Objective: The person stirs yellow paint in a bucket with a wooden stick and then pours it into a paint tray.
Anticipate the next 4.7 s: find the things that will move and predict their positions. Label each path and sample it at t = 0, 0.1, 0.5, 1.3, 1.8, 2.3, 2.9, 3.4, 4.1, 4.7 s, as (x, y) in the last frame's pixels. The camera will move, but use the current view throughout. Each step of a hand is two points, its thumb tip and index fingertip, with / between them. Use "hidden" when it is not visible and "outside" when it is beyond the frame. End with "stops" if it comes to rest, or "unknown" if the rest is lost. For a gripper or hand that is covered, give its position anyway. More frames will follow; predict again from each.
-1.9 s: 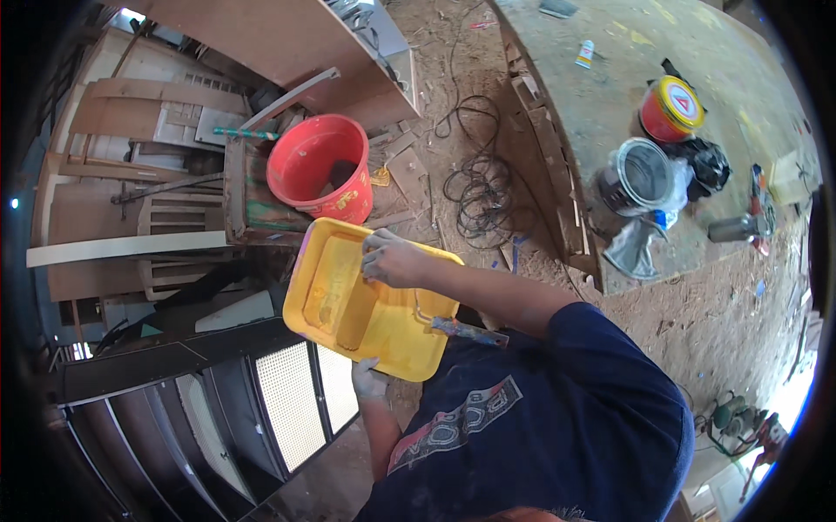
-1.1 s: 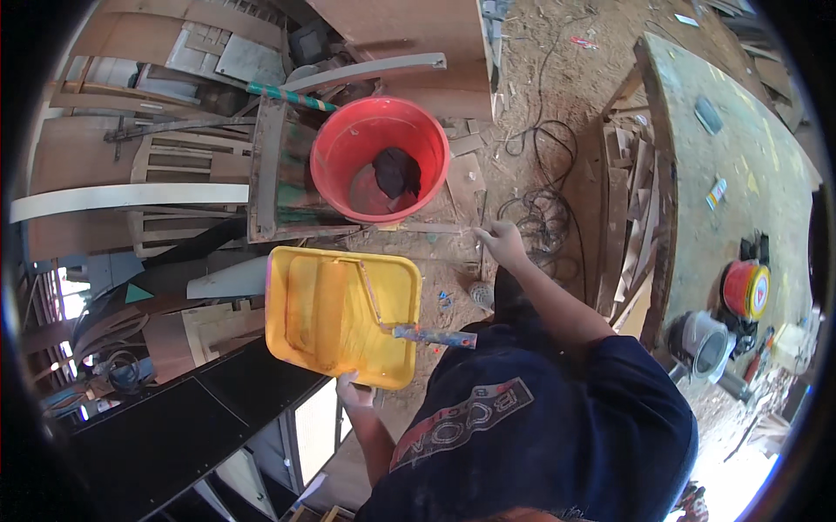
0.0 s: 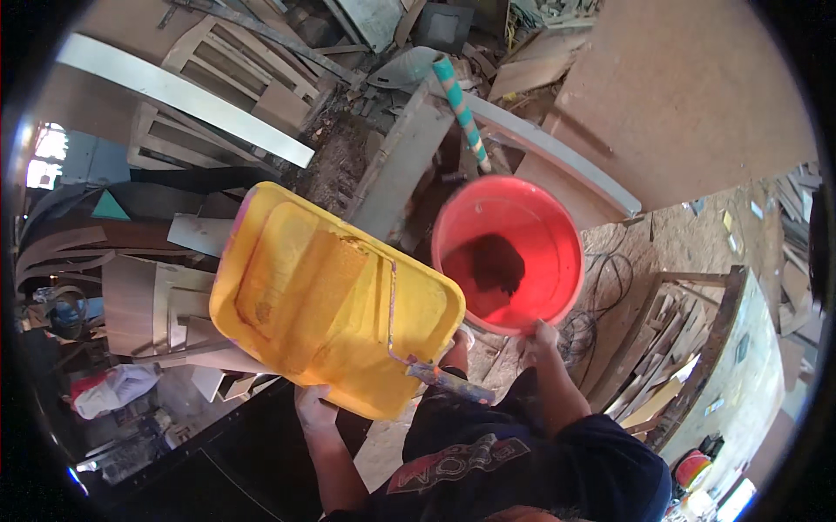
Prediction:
yellow paint tray: (332, 298) (317, 293) (292, 280) (330, 266) (393, 269) (380, 292) (522, 323) (692, 354) (747, 265) (741, 265)
paint roller: (337, 298) (317, 293) (294, 283) (338, 272) (397, 276) (388, 300) (578, 374) (705, 374) (748, 271) (748, 271)
red plastic bucket: (508, 256) (519, 268) (563, 296) (498, 253) (517, 258) (525, 264) stops
left hand: (323, 391)/(315, 350) (309, 385)/(301, 344) (288, 359)/(282, 328) (315, 354)/(310, 312) (357, 357)/(359, 321) (347, 376)/(347, 340) (477, 399)/(482, 357) (661, 379)/(667, 355) (733, 282)/(733, 272) (728, 288)/(728, 273)
right hand: (533, 321)/(534, 319) (552, 331)/(553, 333) (590, 357)/(593, 358) (523, 317)/(523, 316) (522, 320)/(522, 325) (508, 337)/(509, 349) (596, 445)/(578, 434) (672, 447)/(665, 440) (750, 337)/(741, 336) (758, 332)/(749, 329)

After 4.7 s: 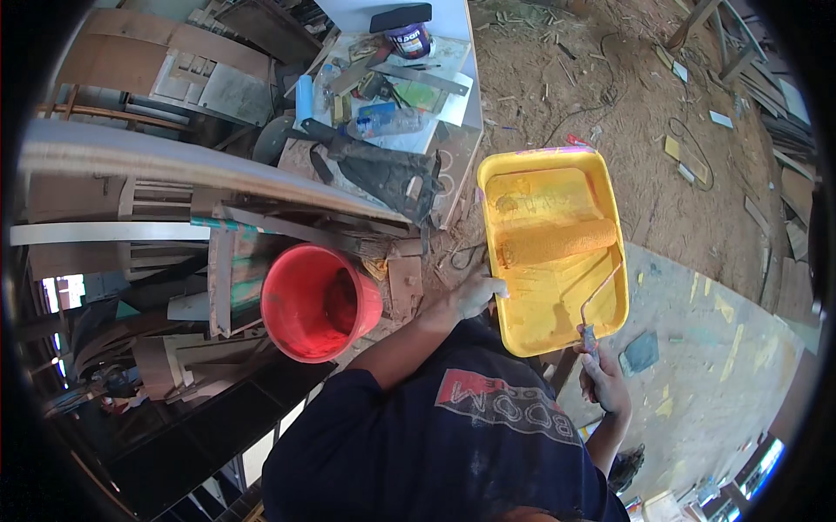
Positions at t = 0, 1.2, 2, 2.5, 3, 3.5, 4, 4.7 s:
yellow paint tray: (553, 249) (318, 428) (314, 509) (328, 520) outside (273, 515) (252, 505) (223, 489)
paint roller: (562, 257) (309, 451) outside outside outside outside (243, 511) (217, 496)
left hand: (505, 294)/(524, 267) (335, 467)/(325, 443) outside/(334, 515) outside outside outside/(284, 521) (263, 518)/(261, 511) (234, 503)/(232, 496)
right hand: (588, 354)/(581, 345) (369, 475)/(370, 453) (313, 517)/(309, 507) (306, 520)/(306, 513) outside/(288, 516) (266, 521)/(265, 515) (243, 508)/(244, 503) (222, 500)/(222, 494)

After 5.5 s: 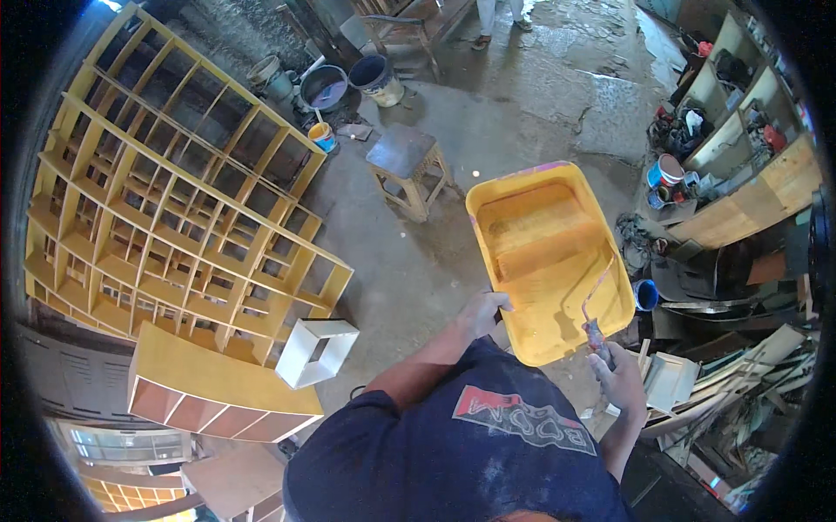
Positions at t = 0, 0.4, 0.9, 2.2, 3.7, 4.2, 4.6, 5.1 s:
yellow paint tray: (549, 261) (524, 232) (545, 240) (541, 220) (632, 149) (644, 121) (626, 88) (625, 106)
paint roller: (553, 264) (527, 231) (553, 234) (555, 217) (666, 146) (662, 111) (625, 88) (623, 103)
left hand: (511, 306)/(523, 284) (481, 273)/(495, 258) (487, 259)/(505, 243) (488, 233)/(506, 227) (597, 132)/(605, 138) (616, 101)/(622, 109) (607, 79)/(610, 86) (611, 94)/(612, 100)
right hand: (594, 358)/(600, 357) (561, 324)/(572, 322) (541, 331)/(553, 331) (550, 311)/(554, 316) (655, 180)/(645, 185) (660, 138)/(653, 143) (674, 132)/(666, 142) (663, 155)/(678, 173)

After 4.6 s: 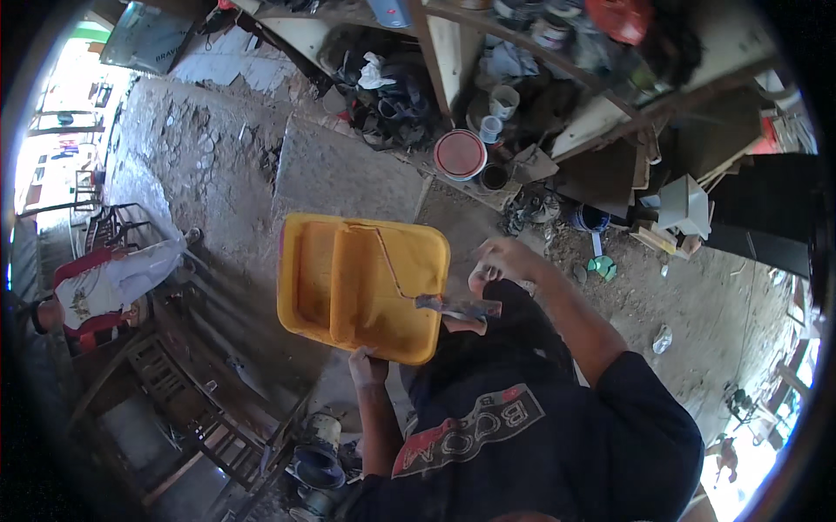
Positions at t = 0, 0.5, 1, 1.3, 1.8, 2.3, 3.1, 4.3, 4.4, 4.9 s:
yellow paint tray: (363, 287) (361, 233) (365, 209) (370, 211) (372, 209) (372, 206) (367, 225) (457, 245) (472, 270) (526, 441)
paint roller: (362, 287) (357, 238) (367, 218) (373, 219) (371, 217) (371, 211) (365, 230) (453, 247) (468, 271) (533, 440)
round red paint bucket lid: (460, 153) (460, 153) (467, 151) (464, 148) (464, 149) (467, 154) (438, 187) (519, 346) (524, 374) (480, 440)
left hand: (371, 348)/(369, 323) (357, 280)/(359, 265) (353, 252)/(356, 240) (356, 254)/(360, 242) (356, 252)/(360, 240) (357, 250)/(361, 239) (357, 270)/(361, 256) (386, 274)/(406, 254) (399, 290)/(424, 271) (476, 434)/(500, 425)
right hand: (476, 257)/(480, 260) (439, 177)/(467, 151) (452, 171)/(470, 141) (460, 163)/(473, 146) (454, 166)/(459, 155) (456, 171)/(456, 167) (434, 215)/(437, 210) (520, 371)/(523, 364) (517, 399)/(520, 391) (483, 457)/(489, 450)

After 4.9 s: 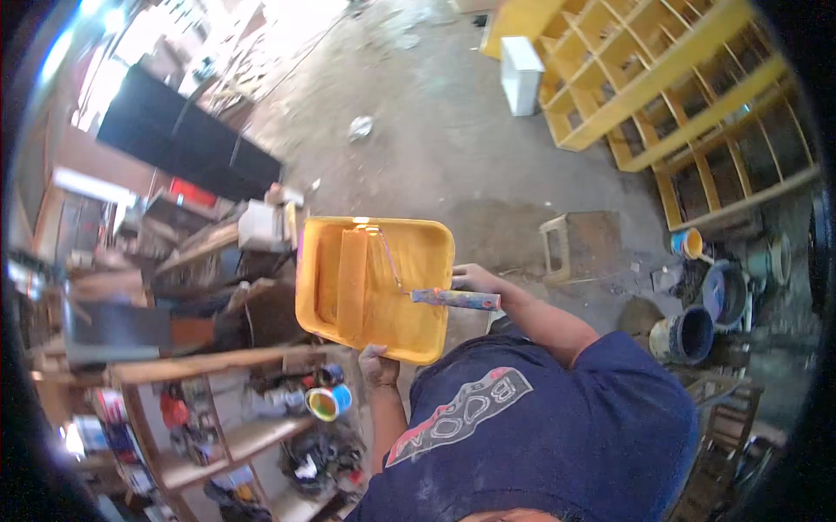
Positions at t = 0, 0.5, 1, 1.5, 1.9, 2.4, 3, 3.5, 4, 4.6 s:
yellow paint tray: (375, 287) (502, 179) (591, 118) (648, 143) (697, 149) (719, 165) (701, 166) (673, 172) (693, 177) (687, 168)
paint roller: (368, 284) (498, 176) (591, 117) (646, 142) (697, 147) (718, 162) (700, 161) (673, 167) (693, 171) (686, 168)
round red paint bucket lid: (431, 305) (526, 268) (601, 234) hidden hidden hidden hidden hidden hidden hidden
left hand: (381, 349)/(380, 321) (473, 227)/(483, 211) (551, 124)/(559, 120) (609, 120)/(619, 126) (669, 119)/(672, 122) (699, 135)/(700, 141) (694, 145)/(692, 148) (679, 168)/(671, 167) (696, 169)/(693, 172) (686, 175)/(680, 176)
right hand: (446, 284)/(440, 283) (560, 218)/(551, 210) (620, 220)/(616, 222) (622, 220)/(621, 219) (658, 224)/(655, 225) (673, 252)/(669, 250) (697, 261)/(694, 265) (689, 268)/(695, 272) (693, 262)/(692, 265) (700, 264)/(700, 267)

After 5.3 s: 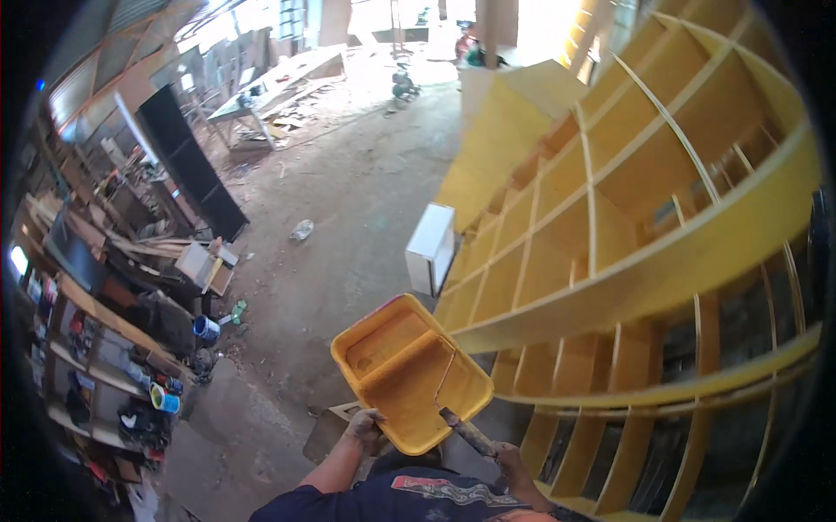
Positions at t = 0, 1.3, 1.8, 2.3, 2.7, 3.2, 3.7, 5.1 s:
yellow paint tray: (411, 373) (258, 313) (204, 351) (171, 397) (156, 420) (161, 436) (173, 439) (185, 429)
paint roller: (408, 371) (258, 312) (203, 351) (171, 397) (156, 419) (161, 436) (174, 441) (185, 429)
wooden stirring stick: hidden (325, 276) (219, 292) (154, 338) (139, 362) (126, 377) (148, 389) (148, 390)
left hand: (378, 415)/(388, 408) (267, 347)/(268, 340) (219, 376)/(218, 376) (184, 414)/(186, 413) (162, 439)/(166, 437) (161, 457)/(165, 456) (174, 458)/(176, 455) (190, 448)/(190, 443)
right hand: (492, 440)/(487, 445) (334, 271)/(337, 275) (238, 278)/(241, 282) (169, 322)/(171, 325) (145, 347)/(148, 346) (132, 375)/(133, 372) (153, 391)/(152, 388) (151, 391)/(153, 389)

